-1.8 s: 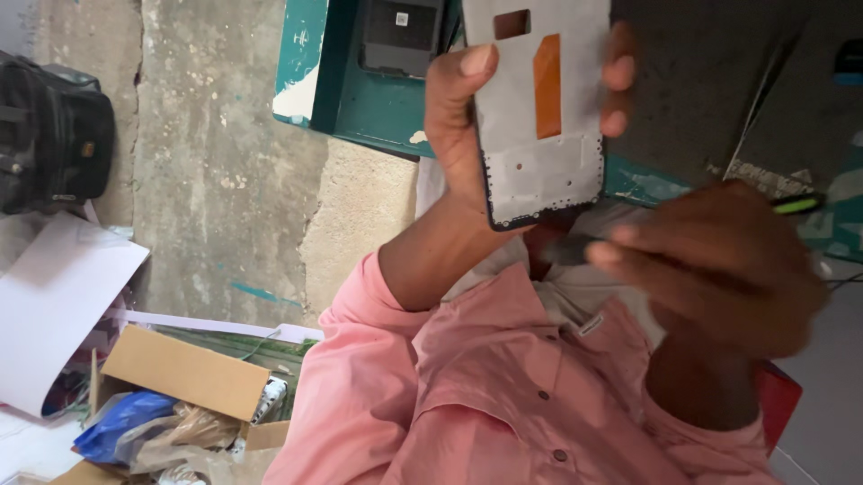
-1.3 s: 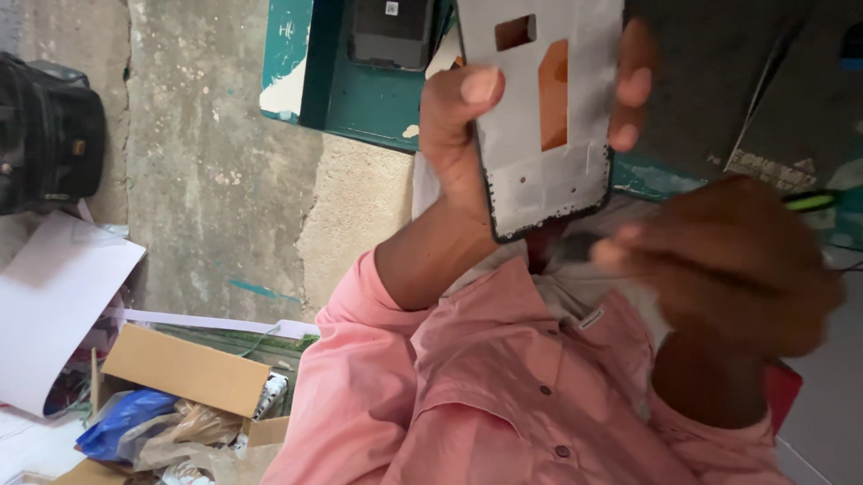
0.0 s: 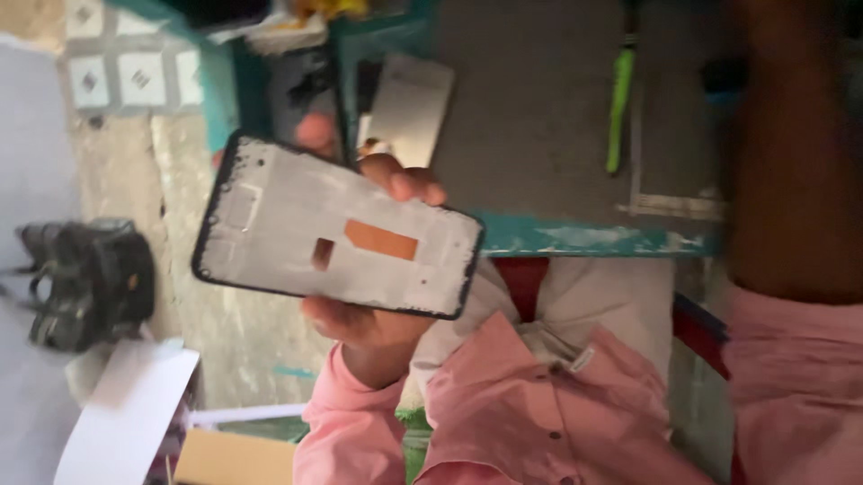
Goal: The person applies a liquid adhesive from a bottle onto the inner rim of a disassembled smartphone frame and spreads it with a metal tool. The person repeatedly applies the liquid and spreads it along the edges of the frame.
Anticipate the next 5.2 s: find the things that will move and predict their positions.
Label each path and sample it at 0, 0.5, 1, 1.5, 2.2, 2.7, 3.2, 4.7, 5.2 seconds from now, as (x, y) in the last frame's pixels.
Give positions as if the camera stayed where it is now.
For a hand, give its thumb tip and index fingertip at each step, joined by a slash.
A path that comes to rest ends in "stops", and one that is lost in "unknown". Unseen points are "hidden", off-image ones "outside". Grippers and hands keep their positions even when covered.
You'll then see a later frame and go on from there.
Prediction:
smartphone frame: (337, 229) (281, 253) (280, 313) (284, 317) (271, 323) (258, 339) (268, 334) (254, 353) (251, 359)
dark bottle with white label: hidden hidden (660, 220) (667, 252) (658, 270) (649, 281) (651, 277) (626, 301) (608, 306)
left hand: (302, 314)/(273, 148) (232, 343)/(245, 175) (248, 432)/(213, 245) (255, 431)/(220, 244) (255, 436)/(221, 255) (236, 452)/(189, 250) (260, 447)/(212, 276) (238, 470)/(207, 284) (245, 469)/(214, 300)

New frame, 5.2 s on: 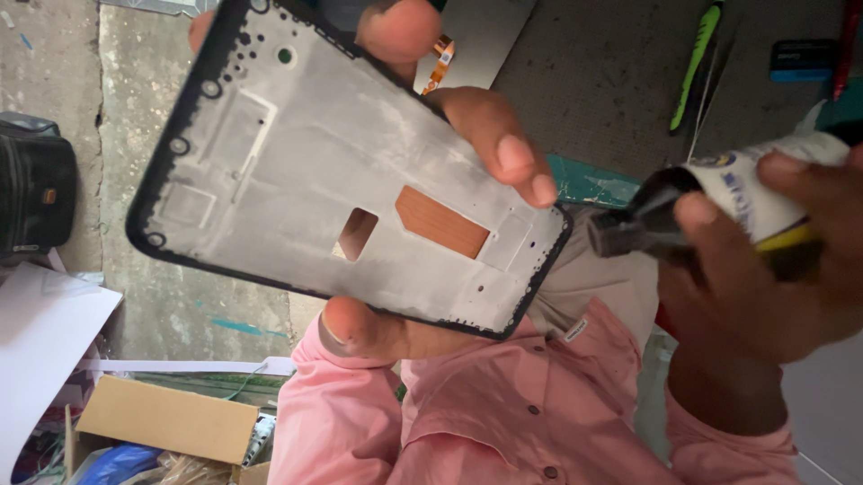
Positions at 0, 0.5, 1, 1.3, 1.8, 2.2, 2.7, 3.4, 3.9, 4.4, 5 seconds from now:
smartphone frame: (351, 182) (373, 200) (464, 115) (453, 115) (435, 135) (434, 135) (445, 146) (446, 178) (433, 171) (419, 174) (415, 169)
metal tweezers: (707, 101) (707, 101) (707, 101) (707, 101) (581, 156) (689, 157) (735, 171) (648, 260) (560, 261) (544, 269) (555, 244)
left hand: (331, 317)/(301, 100) (379, 334)/(265, 91) (511, 187)/(345, 40) (485, 185)/(384, 59) (468, 202)/(354, 96) (468, 207)/(355, 101) (479, 217)/(373, 121) (436, 242)/(434, 125) (356, 214)/(411, 108) (434, 236)/(405, 140) (451, 226)/(396, 127)

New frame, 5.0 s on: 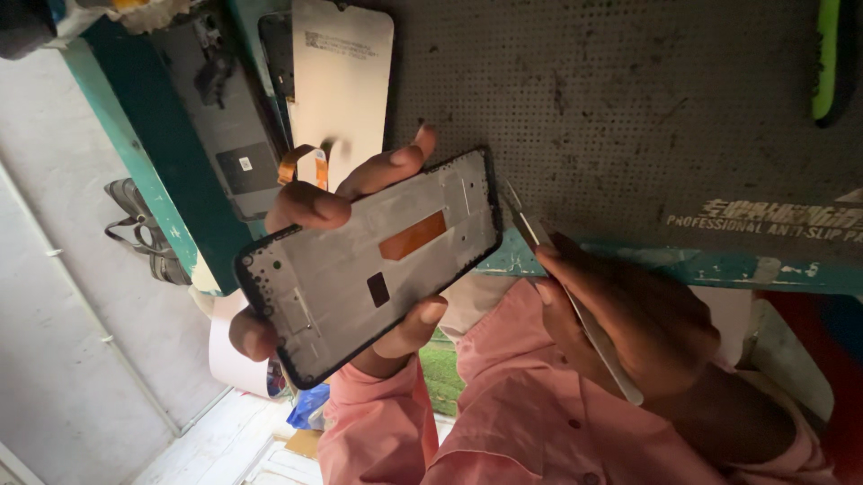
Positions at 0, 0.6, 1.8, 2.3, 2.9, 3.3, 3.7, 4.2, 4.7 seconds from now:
smartphone frame: (371, 264) (371, 261) (388, 255) (384, 258) (390, 258) (386, 264) (379, 259) stops
metal tweezers: (573, 294) (573, 290) (575, 271) (557, 244) (566, 251) (557, 252) (561, 268) (549, 243) (553, 239)
left hand: (428, 308)/(336, 229) (430, 304)/(339, 227) (474, 310)/(324, 282) (470, 302)/(328, 271) (476, 297)/(323, 300) (477, 300)/(319, 304) (466, 301)/(313, 293) (463, 296)/(307, 293) (468, 298)/(305, 291)
right hand: (537, 286)/(547, 254) (538, 279)/(549, 249) (532, 243)/(538, 210) (524, 225)/(532, 199) (534, 229)/(544, 204) (524, 233)/(535, 210) (520, 242)/(528, 215) (514, 221)/(522, 194) (523, 219)/(528, 191)

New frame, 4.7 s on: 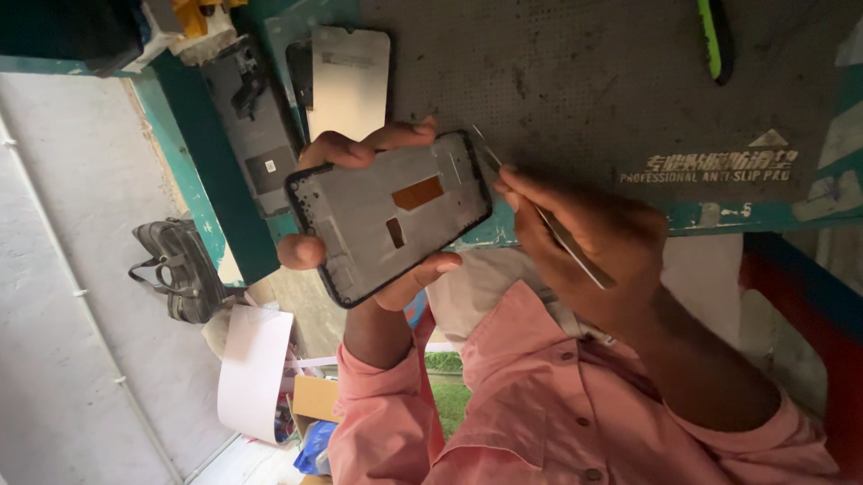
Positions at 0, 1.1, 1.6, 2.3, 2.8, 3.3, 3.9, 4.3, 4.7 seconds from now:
smartphone frame: (388, 216) (393, 206) (392, 201) (394, 197) (409, 178) (425, 160) (428, 155) (424, 162) (405, 173)
metal tweezers: (539, 210) (544, 198) (537, 200) (570, 195) (634, 198) (688, 246) (717, 255) (654, 221) (572, 213)
left hand: (468, 260)/(329, 240) (473, 250)/(338, 229) (472, 247)/(336, 226) (469, 241)/(347, 171) (497, 218)/(353, 195) (512, 196)/(368, 181) (516, 196)/(372, 177) (508, 197)/(367, 181) (476, 213)/(332, 177)
right hand: (514, 201)/(515, 172) (516, 190)/(519, 158) (507, 194)/(508, 156) (535, 188)/(538, 153) (591, 178)/(598, 145) (652, 225)/(673, 185) (676, 232)/(699, 199) (620, 209)/(636, 170) (545, 199)/(556, 165)

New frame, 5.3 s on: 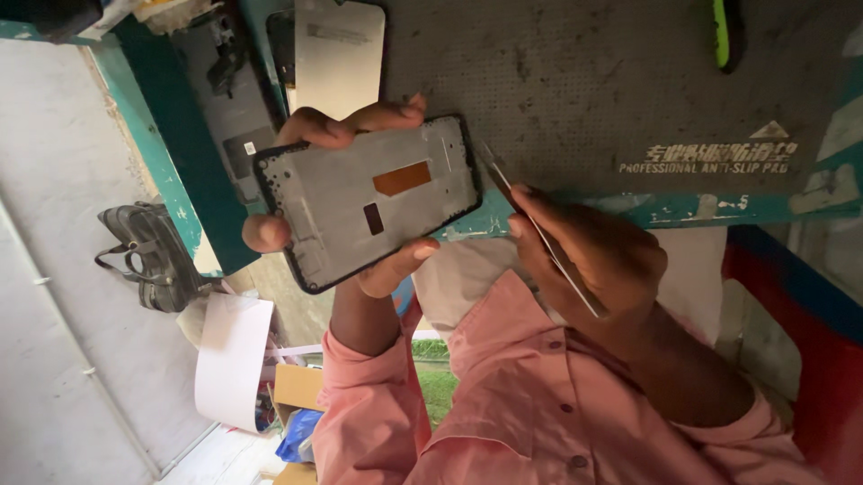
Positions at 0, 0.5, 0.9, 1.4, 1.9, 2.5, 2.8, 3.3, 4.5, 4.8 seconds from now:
smartphone frame: (368, 198) (386, 202) (406, 196) (401, 191) (398, 188) (406, 185) (407, 187) (401, 186) (323, 142) (305, 176)
metal tweezers: (542, 232) (540, 235) (545, 221) (551, 206) (551, 221) (548, 181) (573, 214) (564, 220) (533, 159) (533, 159)
left hand: (442, 241)/(300, 221) (474, 239)/(331, 228) (497, 246)/(382, 209) (493, 239)/(374, 212) (484, 235)/(358, 205) (485, 232)/(362, 199) (489, 235)/(363, 205) (480, 233)/(348, 207) (219, 155)/(281, 46) (212, 153)/(262, 152)
right hand: (513, 223)/(523, 187) (505, 214)/(515, 180) (506, 195)/(516, 164) (507, 189)/(510, 160) (504, 191)/(512, 160) (508, 161)/(517, 135) (526, 180)/(531, 150) (519, 192)/(527, 164) unknown

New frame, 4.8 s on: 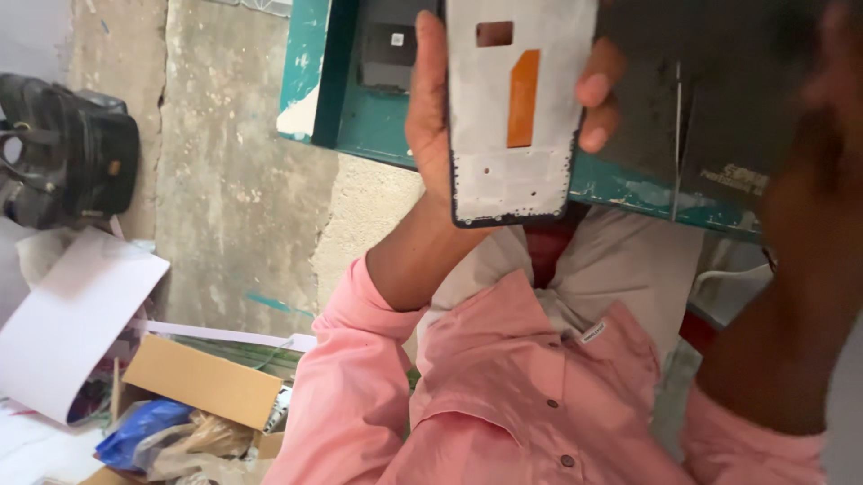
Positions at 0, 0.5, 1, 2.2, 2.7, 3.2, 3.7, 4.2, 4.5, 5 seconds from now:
smartphone frame: (515, 81) (521, 100) (512, 107) (510, 129) (523, 146) (550, 117) (550, 106) (559, 100) (568, 93) (566, 116)
green and black toothbrush: hidden (667, 228) (698, 245) (700, 278) (667, 286) (755, 243) (831, 81) stops
left hand: (419, 29)/(526, 36) (423, 29)/(548, 64) (407, 48)/(560, 57) (409, 79)/(571, 109) (413, 75)/(574, 93) (449, 58)/(610, 64) (476, 50)/(616, 56) (498, 36)/(633, 6) (518, 31)/(648, 4) (464, 156)/(587, 26)
right hand: (791, 104)/(784, 82) (609, 239)/(575, 223) (615, 247)/(609, 250) (665, 298)/(654, 286) (582, 312)/(606, 309) (676, 246)/(671, 243) (832, 151)/(817, 119) (743, 140)/(733, 126) (588, 218)/(566, 209) (588, 216)/(562, 215)

